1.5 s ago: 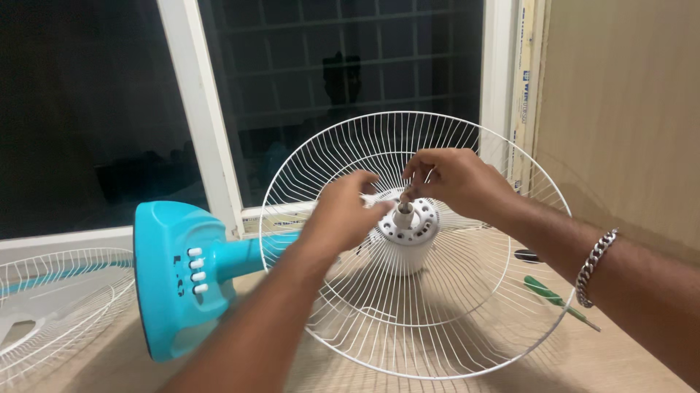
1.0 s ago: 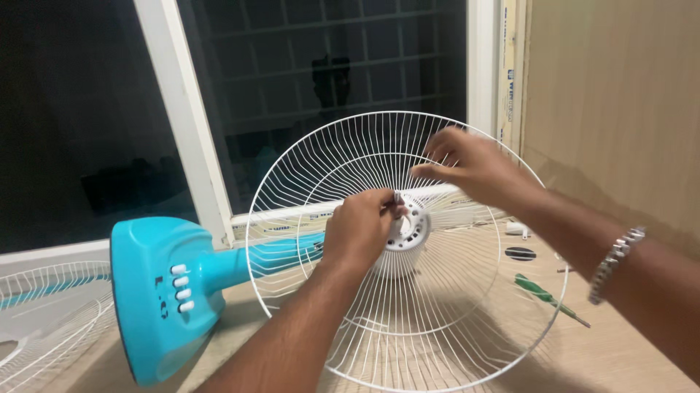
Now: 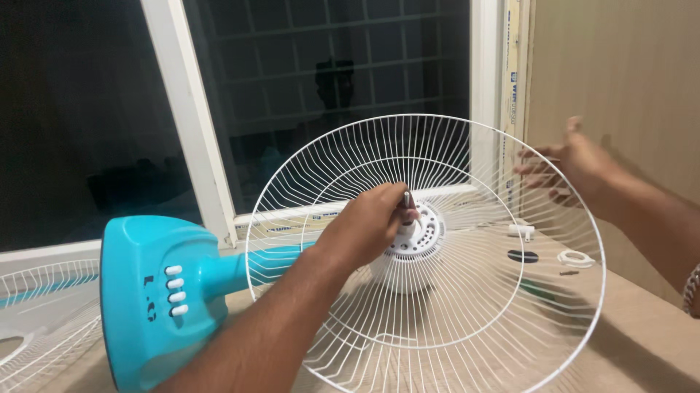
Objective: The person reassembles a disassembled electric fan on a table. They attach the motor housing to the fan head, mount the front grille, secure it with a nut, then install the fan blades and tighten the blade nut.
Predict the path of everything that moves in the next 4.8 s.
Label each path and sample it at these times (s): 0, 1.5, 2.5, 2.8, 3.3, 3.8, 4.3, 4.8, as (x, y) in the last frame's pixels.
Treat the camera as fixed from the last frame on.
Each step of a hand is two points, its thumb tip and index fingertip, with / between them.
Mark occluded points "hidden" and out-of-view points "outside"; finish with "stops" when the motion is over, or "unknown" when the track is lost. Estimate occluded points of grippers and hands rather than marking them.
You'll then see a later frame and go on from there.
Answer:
white plastic ring nut: (575, 259) (555, 208) (410, 205) (411, 202) (405, 218) stops
turquoise fan body with white motor: (247, 270) (246, 267) (242, 269) (242, 269) (220, 272) (268, 260) (232, 267) (244, 271)
left hand: (410, 214)/(404, 217) (406, 211)/(405, 213) (392, 207)/(393, 168) (390, 206)/(395, 187) (332, 202)/(317, 162) (266, 224)/(271, 206) (370, 250)/(377, 196) (420, 262)/(389, 211)
right hand: (565, 125)/(527, 159) (549, 219)/(552, 213) (417, 197)/(403, 185) (409, 194)/(403, 185) (411, 192)/(404, 187) (410, 189)/(404, 187) (417, 189)/(405, 185) (417, 196)/(406, 188)

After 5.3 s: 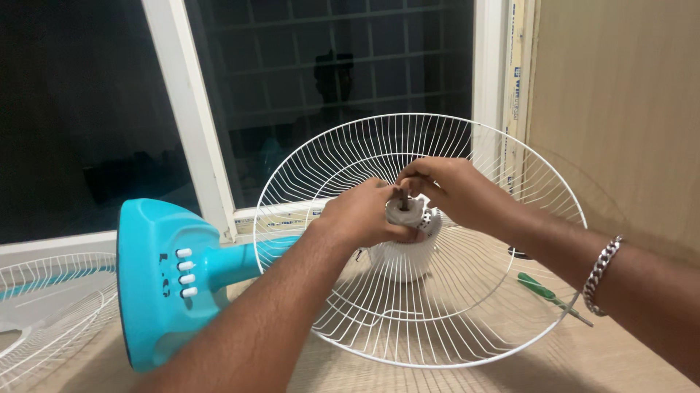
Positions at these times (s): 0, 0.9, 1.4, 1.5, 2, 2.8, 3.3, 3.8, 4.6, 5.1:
turquoise fan body with white motor: (249, 260) (244, 260) (244, 265) (243, 265) (233, 269) (231, 268) (239, 268) (241, 266) (232, 267) (244, 264)
left hand: (422, 247)/(400, 206) (420, 234)/(394, 201) (417, 231)/(397, 202) (415, 233)/(397, 202) (405, 226)/(392, 197) (390, 222)/(388, 196) (415, 232)/(404, 195) (414, 260)/(397, 183) (397, 226)/(386, 181) (426, 236)/(403, 191)

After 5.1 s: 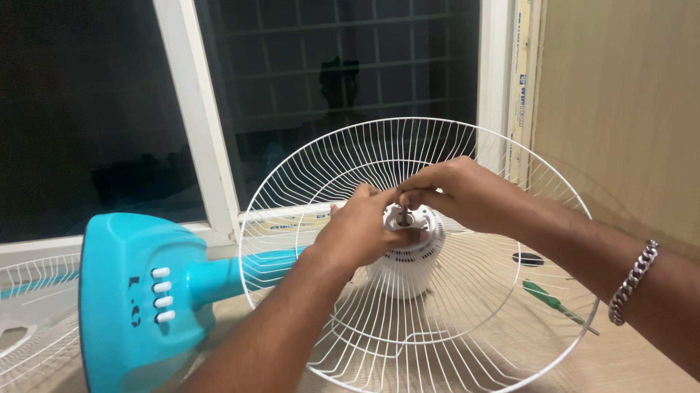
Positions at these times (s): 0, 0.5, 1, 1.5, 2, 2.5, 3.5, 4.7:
left hand: (428, 247)/(404, 199) (410, 245)/(396, 205) (402, 238)/(387, 207) (406, 231)/(384, 201) (435, 247)/(406, 211) (382, 228)/(383, 210) (423, 257)/(405, 213) (396, 237)/(393, 215)

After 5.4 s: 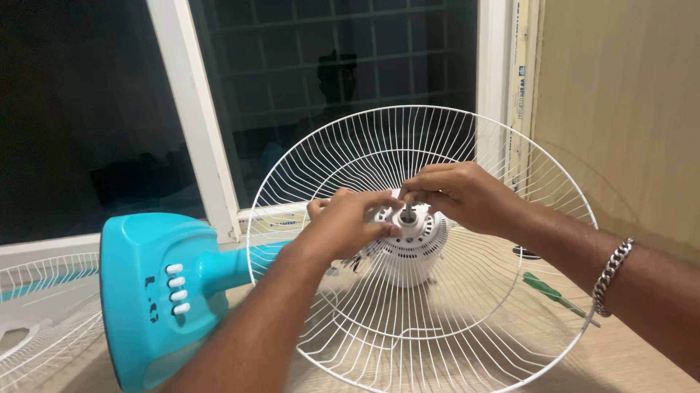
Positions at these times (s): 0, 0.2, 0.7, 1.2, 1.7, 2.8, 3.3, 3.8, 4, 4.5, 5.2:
left hand: (404, 239)/(400, 208) (420, 248)/(406, 209) (402, 228)/(403, 209) (417, 243)/(412, 204) (394, 225)/(406, 166) (406, 203)/(413, 199) (405, 204)/(413, 196) (411, 204)/(415, 196) (408, 203)/(414, 195) (405, 201)/(412, 195) (409, 205)/(415, 198)
right hand: (416, 200)/(404, 191) (417, 200)/(404, 189) (418, 202)/(404, 193) (418, 201)/(403, 189) (420, 202)/(404, 193) (416, 246)/(425, 206) (409, 242)/(414, 201) (436, 224)/(413, 208) (433, 230)/(414, 199) (404, 238)/(422, 208) (432, 225)/(404, 205)

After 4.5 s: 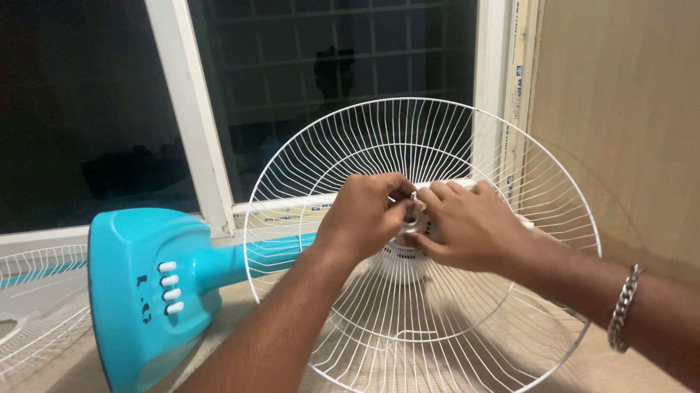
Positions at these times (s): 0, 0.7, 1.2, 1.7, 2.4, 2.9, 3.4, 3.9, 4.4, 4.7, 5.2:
white plastic ring nut: (411, 222) (413, 222) (413, 221) (415, 225) (416, 225) (424, 226) (425, 228) (413, 217) (412, 215) (409, 218) (406, 212)
left hand: (409, 202)/(415, 196) (412, 207)/(419, 199) (413, 205)/(420, 199) (411, 205)/(417, 199) (418, 208)/(416, 204) (418, 207)/(420, 205) (420, 211)/(420, 207) (418, 254)/(397, 205) (414, 239)/(400, 206) (397, 237)/(398, 208) (392, 229)/(391, 195)
right hand: (406, 240)/(424, 209) (435, 228)/(406, 206) (429, 242)/(427, 206) (417, 251)/(428, 207) (420, 250)/(420, 213) (417, 246)/(433, 226) (419, 247)/(430, 225) (428, 221)/(423, 208) (428, 216)/(415, 203) (422, 216)/(410, 204) (414, 207)/(404, 197)

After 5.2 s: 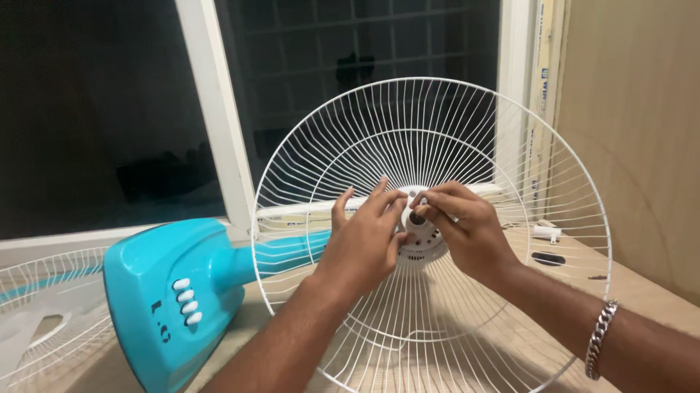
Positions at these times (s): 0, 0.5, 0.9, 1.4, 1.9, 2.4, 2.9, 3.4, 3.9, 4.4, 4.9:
turquoise fan body with white motor: (256, 262) (250, 256) (252, 253) (256, 255) (254, 258) (305, 251) (275, 254) (268, 255) (40, 328) stops
left hand: (404, 233)/(403, 200) (397, 234)/(419, 206) (413, 244)/(417, 214) (435, 254)/(407, 207) (417, 264)/(420, 226) (394, 240)/(403, 190) (273, 193)/(268, 184) (274, 182)/(284, 179) (181, 171)/(189, 153) outside (6, 352)/outside
right hand: (426, 211)/(416, 201) (424, 215)/(415, 209) (421, 220)/(413, 214) (417, 220)/(409, 210) (421, 222)/(411, 215) (420, 225)/(410, 218) (413, 233)/(410, 226) (418, 230)/(416, 220) (401, 149)/(398, 166) (114, 293)/(156, 291) (28, 317)/(81, 321)

